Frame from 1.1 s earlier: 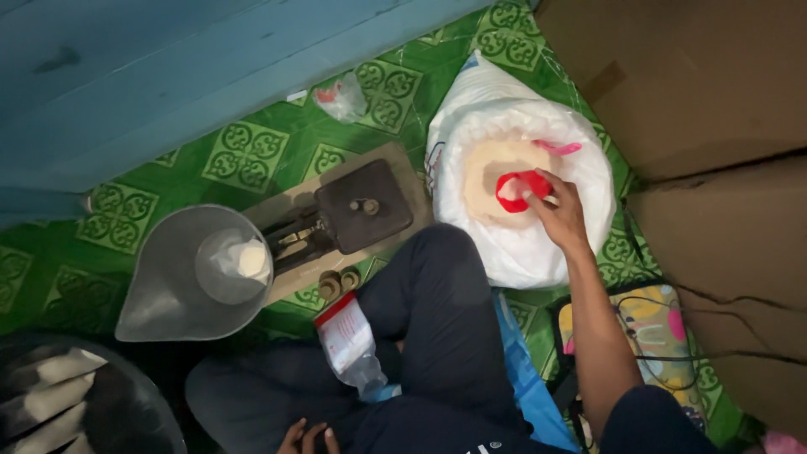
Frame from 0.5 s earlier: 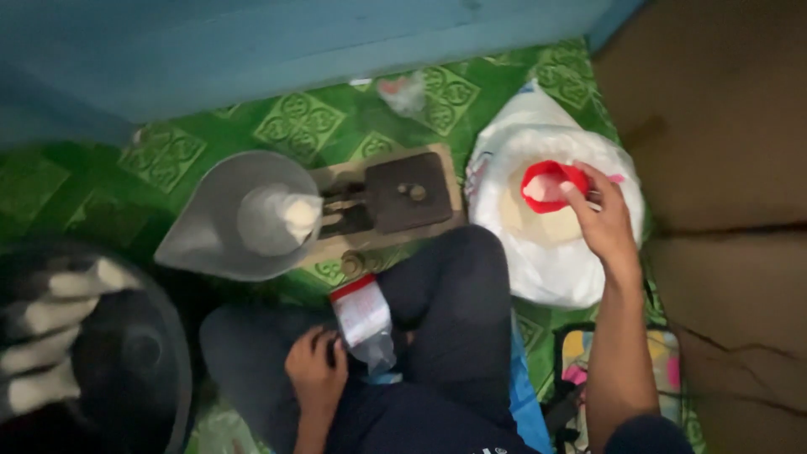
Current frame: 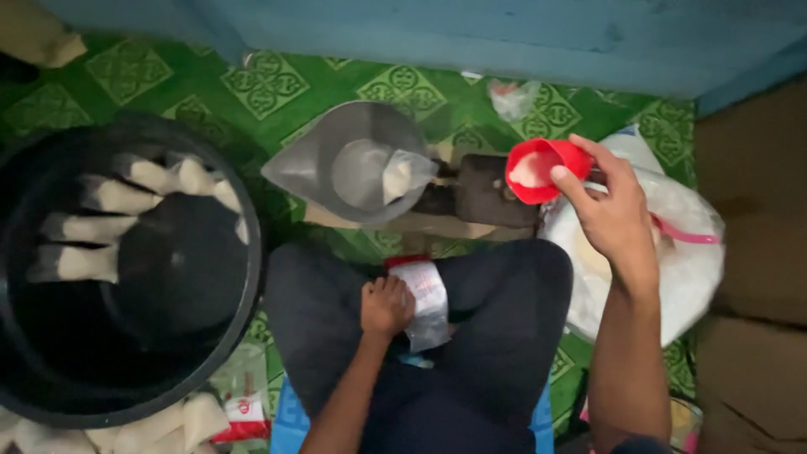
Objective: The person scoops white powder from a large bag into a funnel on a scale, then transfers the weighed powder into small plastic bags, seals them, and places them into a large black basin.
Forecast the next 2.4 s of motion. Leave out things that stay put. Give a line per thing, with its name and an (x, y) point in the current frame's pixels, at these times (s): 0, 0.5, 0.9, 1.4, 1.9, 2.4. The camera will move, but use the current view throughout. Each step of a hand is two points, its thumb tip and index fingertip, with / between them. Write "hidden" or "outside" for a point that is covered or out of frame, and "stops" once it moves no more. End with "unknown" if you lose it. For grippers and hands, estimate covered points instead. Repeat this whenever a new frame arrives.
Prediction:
red plastic scoop cup: (546, 169) (438, 148) (422, 142) (416, 139) stops
right hand: (554, 169)/(576, 136) (434, 167)/(450, 115) (418, 174)/(427, 119) (411, 172)/(418, 117) stops

